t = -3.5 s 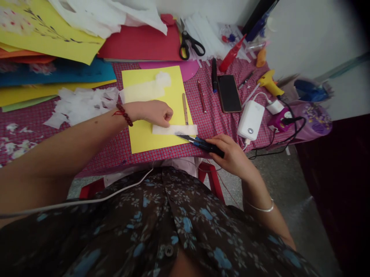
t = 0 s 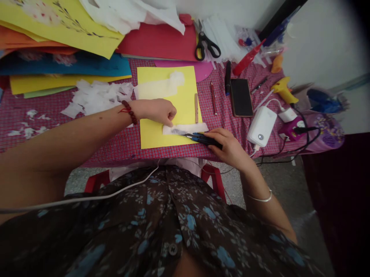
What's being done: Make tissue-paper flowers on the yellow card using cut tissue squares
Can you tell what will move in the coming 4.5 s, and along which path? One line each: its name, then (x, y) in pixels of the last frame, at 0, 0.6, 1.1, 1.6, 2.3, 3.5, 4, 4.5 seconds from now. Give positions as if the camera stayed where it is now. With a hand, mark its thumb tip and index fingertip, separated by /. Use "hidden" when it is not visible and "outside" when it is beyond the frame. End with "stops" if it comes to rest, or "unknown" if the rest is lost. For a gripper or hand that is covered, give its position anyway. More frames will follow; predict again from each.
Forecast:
blue and black utility knife: (201, 138) (198, 137) (198, 138) (197, 139) (195, 152) (203, 146) stops
white tissue strip: (186, 129) (183, 128) (183, 129) (183, 128) (182, 135) (184, 133) stops
left hand: (170, 125)/(169, 123) (169, 125)/(168, 123) (169, 125)/(167, 123) (169, 125)/(167, 124) (170, 123)/(169, 123) (160, 144)/(166, 143) (164, 133)/(157, 139) (161, 130)/(165, 116)
right hand: (210, 145)/(201, 135) (205, 143)/(197, 134) (205, 144)/(197, 134) (204, 146)/(197, 137) (203, 164)/(197, 151) (212, 153)/(203, 143) stops

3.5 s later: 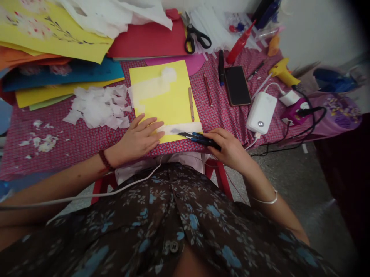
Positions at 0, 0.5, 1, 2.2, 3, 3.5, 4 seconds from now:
blue and black utility knife: (200, 138) (200, 139) (200, 139) (195, 138) (193, 137) (189, 136) (187, 141)
white tissue strip: (180, 129) (180, 128) (181, 128) (173, 133) stops
left hand: (157, 141)/(164, 140) (160, 130)/(154, 136) (158, 127)/(160, 113) (156, 133)/(157, 129) (174, 128)/(174, 113) stops
right hand: (210, 145)/(200, 136) (210, 146)/(200, 137) (210, 146)/(201, 136) (205, 143)/(195, 135) (204, 141)/(192, 134) (200, 139)/(188, 133) (199, 146)/(187, 138)

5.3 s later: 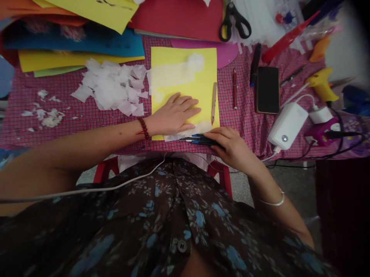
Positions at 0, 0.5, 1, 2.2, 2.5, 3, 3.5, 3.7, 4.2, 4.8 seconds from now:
blue and black utility knife: (201, 139) (197, 143) (197, 150) (192, 150) (202, 160) (236, 126) (234, 120) (233, 122) (234, 127) (234, 127)
white tissue strip: (188, 131) (189, 132) (189, 133) (189, 133) (189, 132) (196, 131) (170, 120) (158, 100) (124, 70) (140, 71)
left hand: (193, 127)/(201, 111) (192, 127)/(201, 111) (191, 126)/(200, 113) (192, 124)/(199, 112) (192, 121)/(197, 111) (187, 132)/(186, 121) (180, 110)/(175, 113) (169, 93)/(160, 91) (125, 75)/(119, 71) (128, 51)/(128, 64)
right hand: (213, 145)/(202, 136) (208, 151)/(199, 140) (209, 160)/(201, 148) (200, 159)/(192, 146) (213, 170)/(206, 157) (235, 140)/(240, 126) (233, 133)/(237, 123) (233, 134)/(238, 124) (131, 77)/(139, 78) (144, 58)/(155, 82)

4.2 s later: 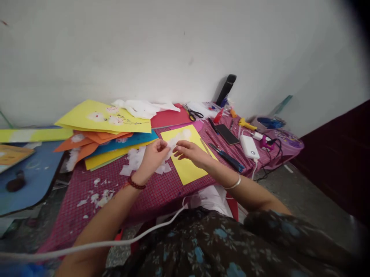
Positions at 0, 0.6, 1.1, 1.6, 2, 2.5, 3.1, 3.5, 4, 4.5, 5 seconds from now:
black-handled scissors: (192, 113) (192, 113) (192, 113) (190, 112) (194, 125) (203, 153) (200, 159) (198, 158) (187, 168) (179, 169) (181, 167)
white tissue strip: (170, 147) (176, 145) (174, 142) (169, 144) (166, 144) (172, 144) (175, 146) (174, 146) (160, 158) (156, 161) (152, 164)
left hand: (171, 149)/(167, 148) (172, 139)/(170, 144) (177, 133)/(173, 140) (174, 138)/(172, 135) (169, 139)/(165, 133) (174, 144)/(170, 134) (177, 148)/(174, 137) (176, 148)/(173, 138) (160, 158)/(151, 147) (153, 174)/(151, 179) (159, 169)/(156, 169)
right hand: (176, 149)/(175, 148) (179, 140)/(183, 147) (198, 137)/(195, 135) (191, 118)/(196, 116) unknown

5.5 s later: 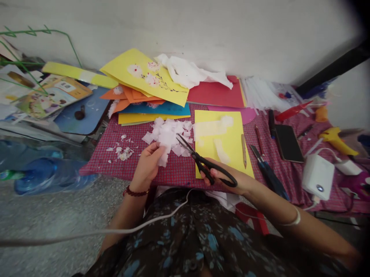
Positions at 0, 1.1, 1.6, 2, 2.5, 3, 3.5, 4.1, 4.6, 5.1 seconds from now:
black-handled scissors: (204, 162) (196, 167) (197, 166) (196, 162) (195, 166) (194, 164) (194, 165) (194, 162) (195, 157) (193, 162)
white tissue strip: (165, 145) (167, 149) (168, 153) (161, 157) (161, 153) (162, 153) (166, 151) (167, 148) (164, 146) (165, 146)
left hand: (168, 147)/(163, 146) (166, 153)/(165, 153) (169, 153)/(169, 153) (166, 152)/(164, 150) (168, 148)/(165, 138) (164, 147)/(165, 138) (170, 151)/(167, 136) (173, 149)/(171, 134) (166, 146)/(161, 136) unknown
right hand: (211, 172)/(199, 168) (199, 178)/(188, 168) (200, 174)/(189, 168) (198, 169)/(191, 167) (199, 175)/(190, 171) (201, 171)/(194, 171) (197, 173)/(193, 172) (197, 170)/(194, 170) (197, 164)/(194, 166) (197, 172)/(188, 166)

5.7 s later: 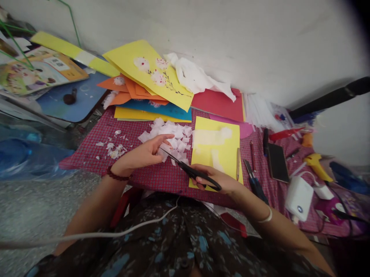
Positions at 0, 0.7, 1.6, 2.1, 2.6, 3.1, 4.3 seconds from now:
black-handled scissors: (190, 170) (189, 170) (191, 165) (203, 166) (210, 180) (223, 176) (253, 182)
white tissue strip: (164, 151) (165, 149) (158, 140) (165, 148) hidden hidden hidden
left hand: (164, 161)/(176, 138) (165, 158)/(178, 140) (159, 143)/(160, 141) (170, 149)/(171, 147) (188, 157)/(188, 162) (178, 165)/(177, 165) (216, 157)/(214, 156)
right hand: (194, 180)/(186, 176) (193, 180)/(184, 173) (201, 176)/(191, 176) (216, 178)/(201, 179) (219, 195)/(204, 188) (234, 191)/(213, 179) (265, 204)/(239, 183)

